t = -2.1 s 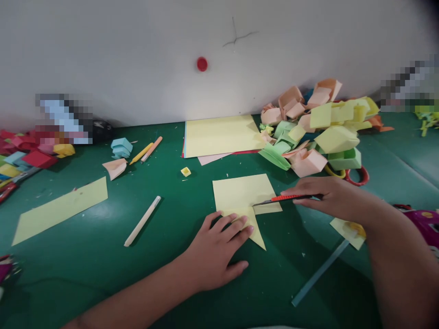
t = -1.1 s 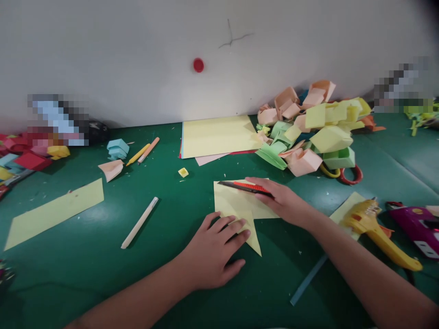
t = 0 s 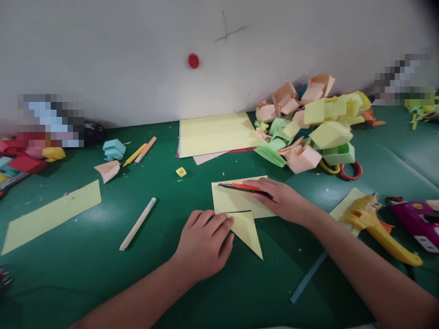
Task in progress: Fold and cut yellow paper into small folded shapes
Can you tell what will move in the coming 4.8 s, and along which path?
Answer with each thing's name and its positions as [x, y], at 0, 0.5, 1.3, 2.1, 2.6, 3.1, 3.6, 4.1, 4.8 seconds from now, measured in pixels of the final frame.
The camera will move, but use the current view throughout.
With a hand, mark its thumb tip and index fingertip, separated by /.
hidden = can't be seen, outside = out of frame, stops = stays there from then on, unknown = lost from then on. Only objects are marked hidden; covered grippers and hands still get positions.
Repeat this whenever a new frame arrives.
orange utility knife: [246, 188] [247, 187] [246, 187] [246, 187] [245, 187] [256, 178] [259, 182] [264, 181] [264, 181]
small creased yellow paper square: [244, 228] [242, 231] [239, 239] [239, 238] [253, 258] [255, 266] [250, 254] [232, 216] [232, 226]
notched yellow paper sheet: [244, 197] [243, 196] [242, 196] [242, 196] [242, 196] [252, 186] [256, 183] [259, 182] [259, 182]
left hand: [232, 235]/[236, 221] [221, 222]/[221, 223] [220, 224]/[220, 226] [216, 224]/[217, 219] [224, 242]/[225, 236] [236, 259]/[240, 246] [231, 245]/[232, 247] [216, 231]/[219, 234] [216, 228]/[221, 230]
right hand: [256, 194]/[240, 183] [256, 192]/[240, 182] [256, 192]/[241, 182] [256, 191]/[241, 181] [256, 192]/[241, 181] [264, 183]/[252, 173] [267, 188]/[257, 172] [247, 219]/[232, 197] [250, 223]/[244, 220]

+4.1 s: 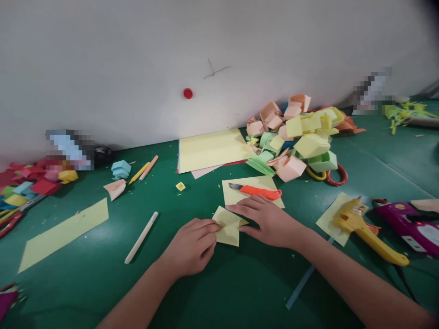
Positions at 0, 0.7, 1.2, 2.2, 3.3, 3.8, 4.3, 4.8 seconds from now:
small creased yellow paper square: [228, 226] [229, 235] [229, 235] [226, 230] [228, 227] [230, 225] stops
left hand: [214, 241]/[217, 244] [213, 237]/[218, 240] [217, 243]/[216, 248] [225, 252]/[223, 229] [222, 246]/[230, 233] [216, 236]/[225, 226] [215, 236]/[225, 226] [214, 238]/[229, 231]
right hand: [242, 227]/[227, 208] [246, 232]/[240, 230] [253, 230]/[251, 234] [243, 252]/[225, 241] [240, 236]/[238, 242] [242, 225]/[231, 221] [246, 223]/[236, 227] [246, 224]/[235, 225]

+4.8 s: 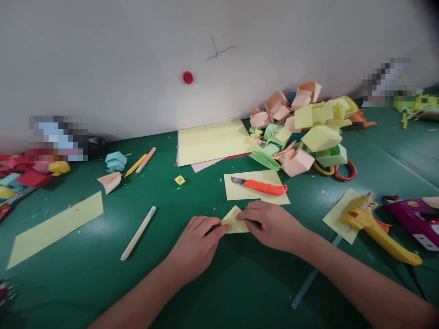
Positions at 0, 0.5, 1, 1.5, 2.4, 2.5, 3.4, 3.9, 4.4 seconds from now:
right hand: [248, 220]/[237, 221] [249, 217]/[239, 219] [249, 216]/[240, 217] [249, 216]/[234, 209] [250, 216]/[234, 209] [250, 216]/[234, 209] [247, 214]/[235, 209] stops

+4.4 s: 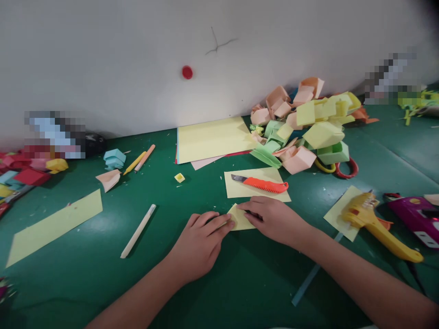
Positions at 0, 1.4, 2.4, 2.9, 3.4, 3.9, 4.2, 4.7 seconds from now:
left hand: [218, 238]/[236, 223] [211, 236]/[219, 236] [218, 237]/[231, 229] [221, 238]/[230, 230] stops
right hand: [247, 212]/[237, 210] [247, 212]/[237, 209] [247, 212]/[237, 210] [246, 212]/[238, 211] [248, 212]/[238, 210] [248, 211]/[237, 208] [243, 237]/[231, 227] [248, 244]/[231, 229]

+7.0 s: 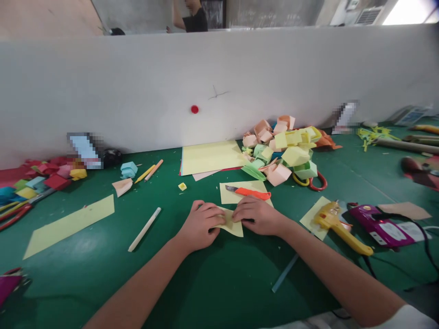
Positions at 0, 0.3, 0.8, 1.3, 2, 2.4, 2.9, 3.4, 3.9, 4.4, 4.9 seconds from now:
small creased yellow paper square: [230, 221] [231, 220] [227, 212] [229, 216] [228, 218] [229, 224] [225, 222] [226, 224] [226, 227] [225, 226] [223, 223]
left hand: [217, 224]/[227, 224] [223, 224]/[229, 224] [219, 212]/[216, 219] [218, 211]/[218, 216] [216, 212]/[221, 203] [215, 213]/[224, 212] [215, 213]/[221, 208] [220, 221]/[222, 219] [227, 232]/[225, 219] [228, 234]/[226, 219] [229, 229]/[225, 217]
right hand: [240, 218]/[233, 223] [238, 219]/[232, 222] [231, 213]/[238, 220] [233, 213]/[238, 220] [233, 214]/[230, 217] [237, 214]/[227, 210] [240, 210]/[229, 209] [239, 210]/[231, 211] [235, 220]/[224, 221] [233, 221]/[224, 221] [231, 227]/[224, 222]

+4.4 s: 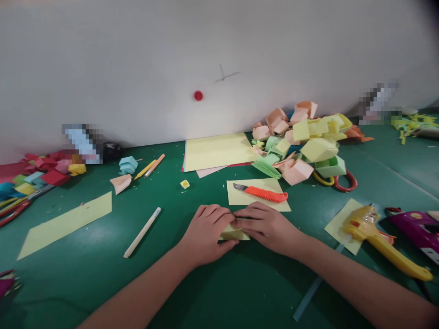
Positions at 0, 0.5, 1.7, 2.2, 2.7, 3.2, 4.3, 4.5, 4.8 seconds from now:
left hand: [237, 240]/[235, 223] [238, 235]/[233, 220] [223, 237]/[228, 234] [213, 234]/[227, 234] [212, 229]/[226, 235] [208, 228]/[225, 234] [218, 234]/[224, 238] stops
right hand: [244, 226]/[233, 226] [241, 233]/[233, 227] [246, 234]/[236, 230] [249, 235]/[238, 231] [251, 235]/[239, 233] [250, 234]/[238, 233] [251, 231]/[239, 234] [251, 229]/[240, 232] [250, 227]/[240, 230]

